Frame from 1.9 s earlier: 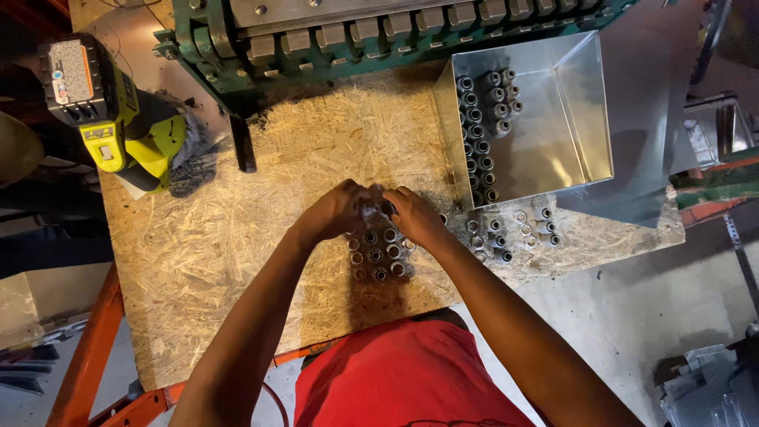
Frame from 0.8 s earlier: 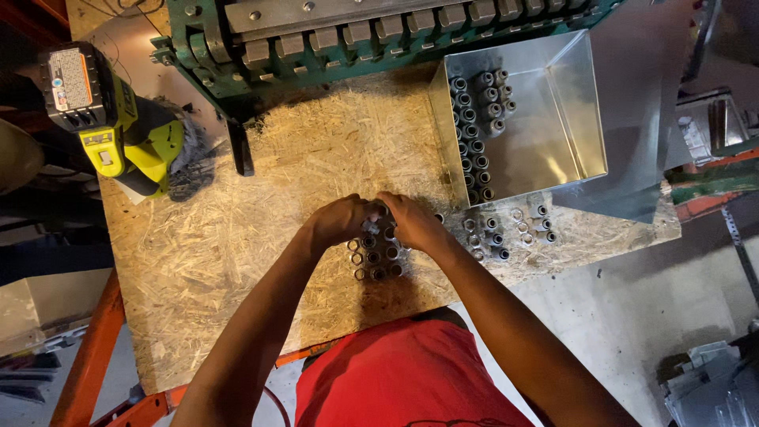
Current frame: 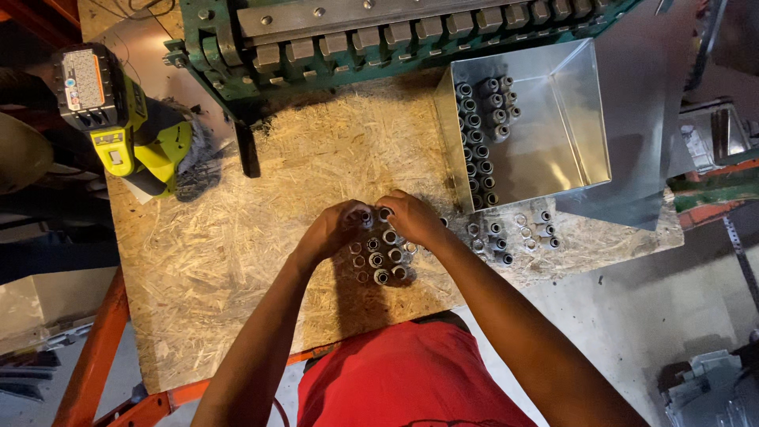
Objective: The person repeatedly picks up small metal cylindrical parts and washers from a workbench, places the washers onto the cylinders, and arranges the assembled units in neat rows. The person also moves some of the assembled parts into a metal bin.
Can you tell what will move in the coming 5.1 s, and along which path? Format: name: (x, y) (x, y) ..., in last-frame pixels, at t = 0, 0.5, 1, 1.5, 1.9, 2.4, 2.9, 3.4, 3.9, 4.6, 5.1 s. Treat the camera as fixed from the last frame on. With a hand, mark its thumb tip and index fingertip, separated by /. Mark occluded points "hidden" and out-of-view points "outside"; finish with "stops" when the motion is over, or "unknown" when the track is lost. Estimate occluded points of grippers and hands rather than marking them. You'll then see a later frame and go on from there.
gray threaded fitting body: (500, 132) (500, 132) (500, 132) (500, 132) (506, 137) (457, 272) (443, 280) (429, 279) (422, 278) (412, 277) (413, 270)
gray cylindrical cap: hidden hidden hidden hidden hidden (465, 272) (451, 279) (439, 277) (432, 276) (422, 277) (422, 272)
thin metal ring washer: hidden hidden hidden hidden hidden (454, 273) (439, 281) (424, 282) (416, 279) (406, 278) (406, 269)
left hand: (360, 232)/(371, 212) (362, 235)/(373, 214) (346, 228)/(351, 209) (341, 266)/(347, 254) (360, 278)/(368, 269) (452, 283)/(454, 273) (439, 288)/(437, 273) (425, 291)/(421, 273) (409, 280)/(407, 267) (401, 268)/(401, 264) (409, 275)/(401, 263)
right hand: (388, 217)/(377, 208) (388, 219)/(377, 205) (460, 188)/(452, 171) (514, 154)/(514, 135) (499, 141)/(515, 126) (468, 276)/(450, 263) (449, 291)/(439, 269) (437, 291)/(426, 269) (431, 290)/(424, 265) (420, 290)/(415, 267) (417, 288)/(415, 264)

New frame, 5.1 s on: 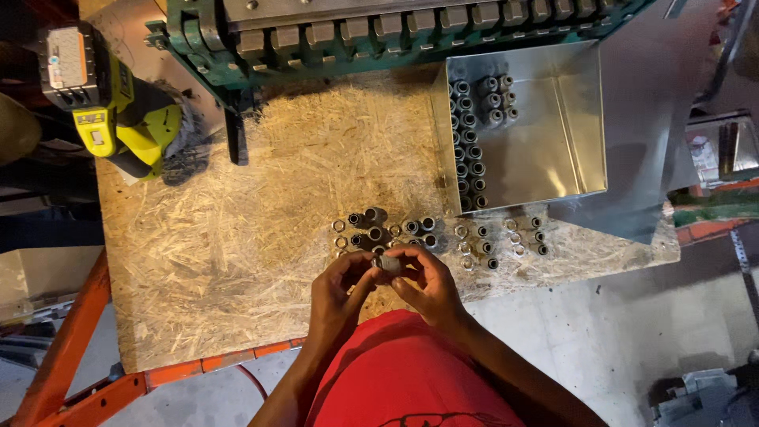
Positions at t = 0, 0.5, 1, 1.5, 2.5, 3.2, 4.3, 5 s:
gray threaded fitting body: (385, 264) (381, 267) (383, 260) (387, 260) (388, 264) (379, 283) (372, 285) (370, 287)
gray cylindrical cap: (394, 267) (389, 268) (393, 260) (399, 259) (398, 264) (388, 283) (380, 283) (378, 287)
thin metal ring washer: (377, 263) (364, 259) (353, 257) (347, 240) (334, 210) stops
left hand: (378, 269)/(374, 257) (368, 250)/(370, 283) (357, 258)/(360, 264) (340, 209)/(340, 206) (389, 277)/(391, 263) (378, 293)/(375, 274) (358, 273)/(362, 268) (365, 281)/(366, 265)
right hand: (388, 283)/(389, 259) (387, 278)/(389, 258) (390, 273)/(393, 250) (392, 273)/(397, 251) (392, 276)/(394, 253) (379, 290)/(378, 269) (377, 294)/(377, 270) (378, 296)/(377, 275)

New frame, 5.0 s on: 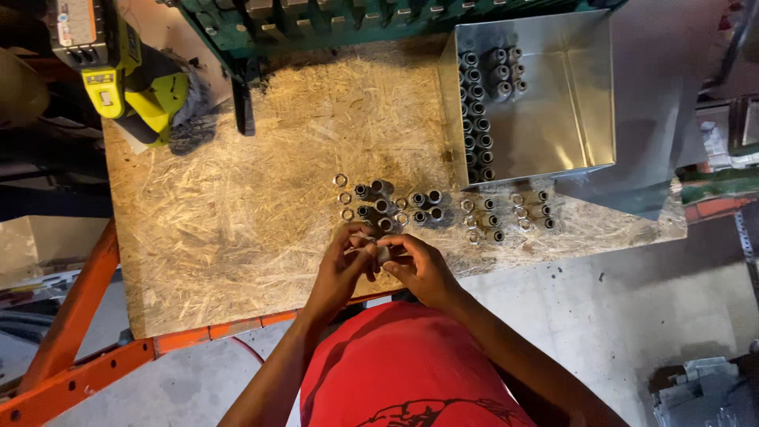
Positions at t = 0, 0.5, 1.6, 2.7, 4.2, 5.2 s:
gray threaded fitting body: (376, 253) (377, 249) (382, 250) (352, 186) (356, 171) (366, 170)
gray cylindrical cap: (384, 254) (386, 250) (393, 248) (399, 188) (373, 166) (383, 165)
left hand: (371, 246)/(372, 232) (372, 243)/(370, 232) (388, 257)/(377, 240) (352, 192)/(354, 182) (356, 181)/(364, 166) (345, 180)/(351, 153)
right hand: (384, 263)/(383, 242) (386, 256)/(381, 237) (395, 259)/(388, 241) (399, 203)/(400, 180) (381, 173)/(365, 160) (522, 115)/(522, 99)

